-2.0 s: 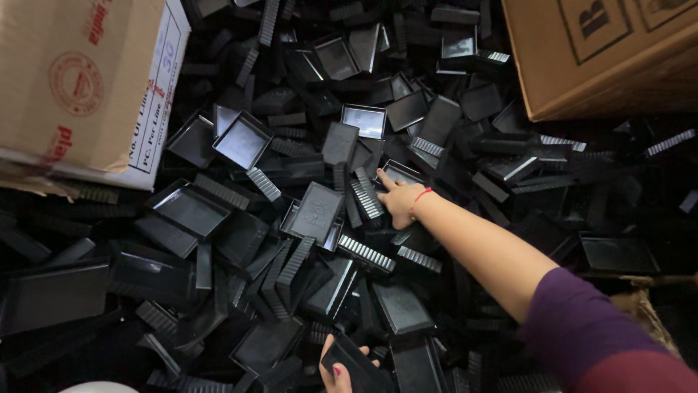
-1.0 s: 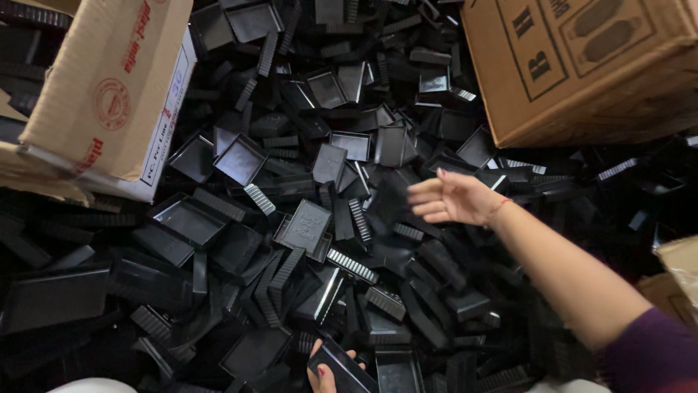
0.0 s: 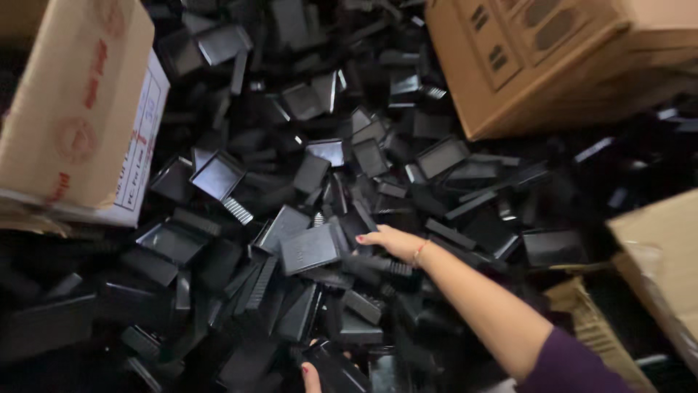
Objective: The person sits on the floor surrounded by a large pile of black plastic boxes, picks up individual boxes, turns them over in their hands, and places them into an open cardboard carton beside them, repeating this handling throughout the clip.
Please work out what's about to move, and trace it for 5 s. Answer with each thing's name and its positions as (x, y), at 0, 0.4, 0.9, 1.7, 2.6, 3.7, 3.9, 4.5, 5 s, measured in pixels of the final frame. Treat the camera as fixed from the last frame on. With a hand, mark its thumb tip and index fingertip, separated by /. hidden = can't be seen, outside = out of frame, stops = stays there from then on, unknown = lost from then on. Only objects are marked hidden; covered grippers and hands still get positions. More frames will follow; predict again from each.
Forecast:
black plastic box half: (336, 369) (362, 381) outside outside hidden hidden hidden hidden hidden
black plastic box half: (356, 229) (407, 334) outside outside hidden hidden hidden hidden hidden
black plastic box half: hidden hidden hidden hidden (381, 335) (343, 345) (374, 368) outside outside
black ribbed plastic box half: hidden hidden hidden hidden hidden outside outside (446, 350) (430, 377)
left hand: (302, 350)/(313, 325) (361, 381)/(334, 333) outside/(345, 364) (9, 148)/outside (361, 350)/(366, 323) (326, 372)/(328, 339) outside/(358, 353) outside/(358, 352) outside/(360, 344)
right hand: (357, 236)/(351, 243) (420, 356)/(401, 314) outside outside (417, 377)/(400, 316) (455, 382)/(409, 360) outside (470, 385)/(437, 344) outside/(435, 357)

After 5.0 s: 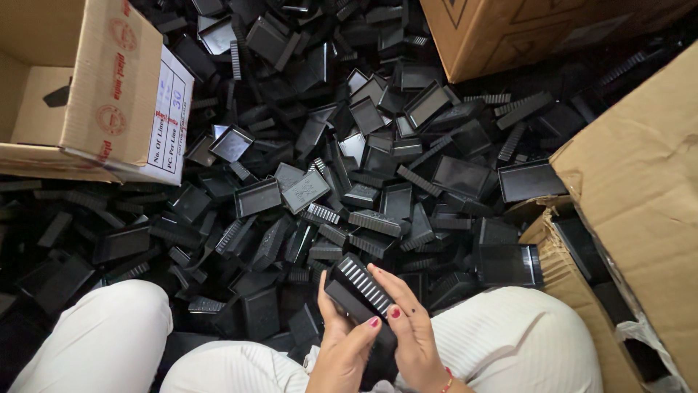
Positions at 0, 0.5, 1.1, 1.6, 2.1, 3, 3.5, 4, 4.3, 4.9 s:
black plastic box half: (349, 302) (351, 297) outside hidden hidden hidden hidden hidden hidden hidden
black ribbed plastic box half: (365, 285) (356, 292) (5, 85) hidden hidden hidden hidden hidden hidden hidden
black plastic box half: hidden (234, 235) (234, 235) (234, 235) (262, 232) (269, 258) (362, 276) (348, 301) (355, 308) (349, 301)
black ribbed plastic box half: hidden hidden (353, 299) (353, 299) (340, 320) (330, 286) (385, 283) (374, 307) (365, 289) (357, 295)
left hand: (372, 323)/(328, 266) (372, 321)/(331, 269) (73, 168)/outside (241, 252)/(219, 234) (266, 255)/(255, 246) (250, 269)/(246, 250) (356, 293)/(354, 280) (352, 309)/(319, 268) (368, 325)/(334, 266) (371, 331)/(338, 275)
right hand: (394, 307)/(376, 272) (379, 323)/(364, 285) (364, 321)/(358, 291) (358, 304)/(357, 280) (337, 344)/(339, 295) (358, 303)/(353, 281) (382, 283)/(371, 261) (368, 331)/(363, 265) (368, 303)/(365, 259) (369, 321)/(352, 277)

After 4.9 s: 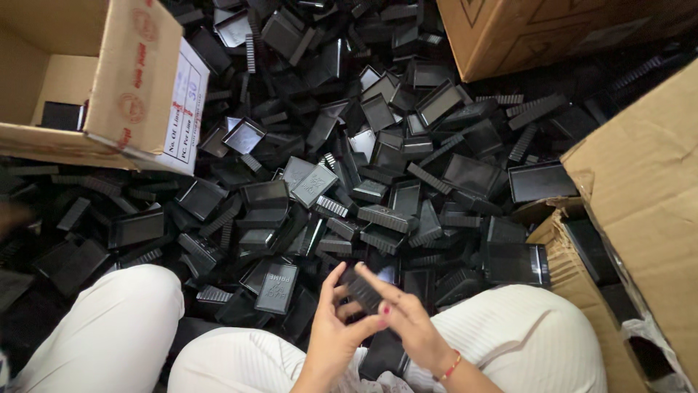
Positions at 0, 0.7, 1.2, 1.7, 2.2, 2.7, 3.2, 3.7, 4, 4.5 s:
black plastic box half: (359, 291) (34, 46) hidden hidden hidden hidden hidden hidden hidden hidden
black ribbed plastic box half: (364, 288) (49, 43) hidden hidden hidden hidden hidden hidden hidden hidden
black plastic box half: hidden (258, 213) (275, 214) (347, 257) (341, 288) (353, 292) (363, 283) (363, 289) (358, 301) (7, 26)
black ribbed plastic box half: hidden (387, 220) (383, 222) (368, 246) (386, 275) (364, 288) (371, 278) (370, 285) (364, 297) (17, 25)
left hand: (377, 324)/(346, 268) (104, 120)/(23, 70) (278, 237)/(276, 227) (346, 285)/(341, 277) (318, 279)/(331, 268) (347, 281)/(340, 261) (358, 290)/(344, 256) (358, 290)/(348, 258) (347, 293)/(337, 267) (63, 138)/(11, 125)
right hand: (377, 313)/(361, 270) (366, 306)/(364, 275) (381, 263)/(395, 223) (365, 281)/(382, 256) (414, 280)/(395, 243) (371, 310)/(366, 261) (376, 305)/(372, 265) (383, 296)/(370, 265) (363, 329)/(357, 279) (367, 299)/(365, 275)

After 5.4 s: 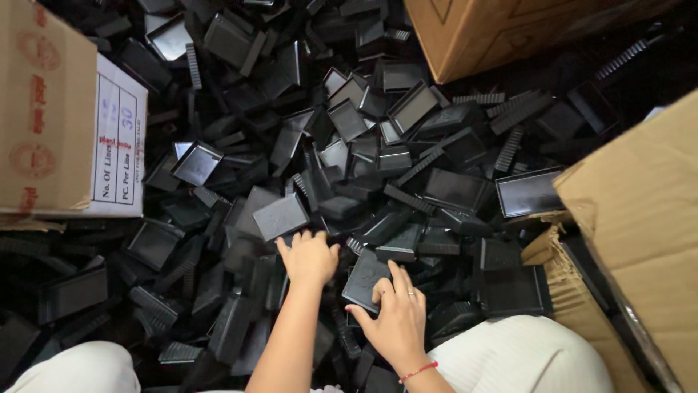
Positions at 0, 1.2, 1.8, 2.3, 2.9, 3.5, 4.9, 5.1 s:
black plastic box half: hidden (355, 335) (324, 348) outside hidden hidden hidden hidden
black ribbed plastic box half: (369, 279) (369, 329) (335, 343) outside hidden hidden hidden hidden
black ribbed plastic box half: hidden hidden hidden hidden hidden (443, 258) (432, 336) (417, 331)
black embossed plastic box lid: (280, 216) (298, 249) (298, 249) (298, 249) (298, 249) hidden hidden hidden
black plastic box half: hidden hidden (331, 300) (331, 300) (349, 291) hidden hidden hidden
left hand: (339, 247)/(323, 230) (369, 359)/(335, 301) (329, 339)/(306, 315) outside (361, 293)/(328, 266) (238, 293)/(221, 282) (267, 253)/(242, 238) (295, 224)/(255, 210)
right hand: (350, 309)/(375, 292) (385, 348)/(368, 301) outside/(342, 340) (360, 342)/(360, 307) (387, 333)/(378, 303) (428, 277)/(447, 261) (464, 279)/(397, 268) (465, 288)/(400, 274)

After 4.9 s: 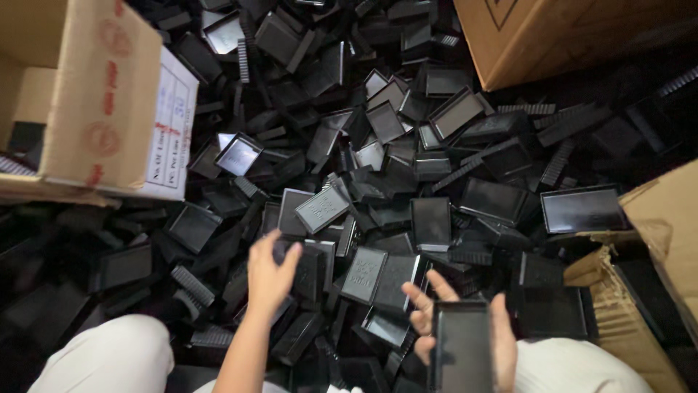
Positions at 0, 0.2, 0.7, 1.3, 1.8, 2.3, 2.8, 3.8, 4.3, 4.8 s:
black ribbed plastic box half: (462, 347) (445, 341) (442, 343) (429, 335) (410, 307) (408, 339) (382, 360) hidden hidden hidden
black plastic box half: hidden hidden hidden hidden (375, 329) (365, 359) (375, 365) hidden hidden hidden
left hand: (296, 247)/(273, 231) (325, 221)/(287, 204) (364, 188)/(363, 177) (364, 227)/(359, 216) (363, 309)/(360, 283) (368, 354)/(354, 304) (366, 347)/(352, 308) (280, 265)/(268, 247) (338, 284)/(308, 249) (261, 250)/(248, 237)
right hand: (500, 292)/(430, 274) (500, 302)/(430, 281) (471, 333)/(438, 294) (461, 347)/(432, 300) (429, 345)/(411, 291) (409, 371)/(403, 312) outside/(384, 331) (396, 328)/(410, 280) (384, 306)/(390, 292) (382, 329)/(410, 317)

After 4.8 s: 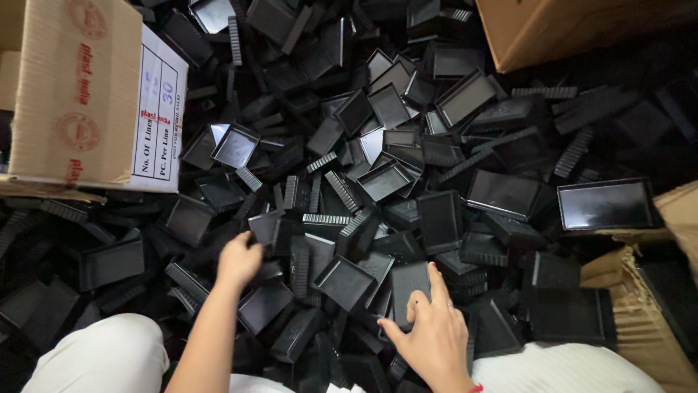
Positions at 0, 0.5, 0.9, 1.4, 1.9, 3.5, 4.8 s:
black plastic box half: (411, 293) (430, 285) (460, 270) (411, 315) (402, 325) outside hidden
black plastic box half: hidden hidden (421, 210) (389, 303) (389, 328) outside hidden
left hand: (261, 242)/(247, 228) (364, 222)/(322, 196) (412, 220)/(397, 196) (400, 336)/(368, 264) (383, 347)/(367, 284) outside (390, 222)/(364, 193)
right hand: (385, 326)/(414, 314) (416, 299)/(443, 257) (491, 285)/(480, 254) (409, 354)/(406, 301) (399, 373)/(401, 319) (411, 310)/(419, 279) (439, 309)/(449, 291)

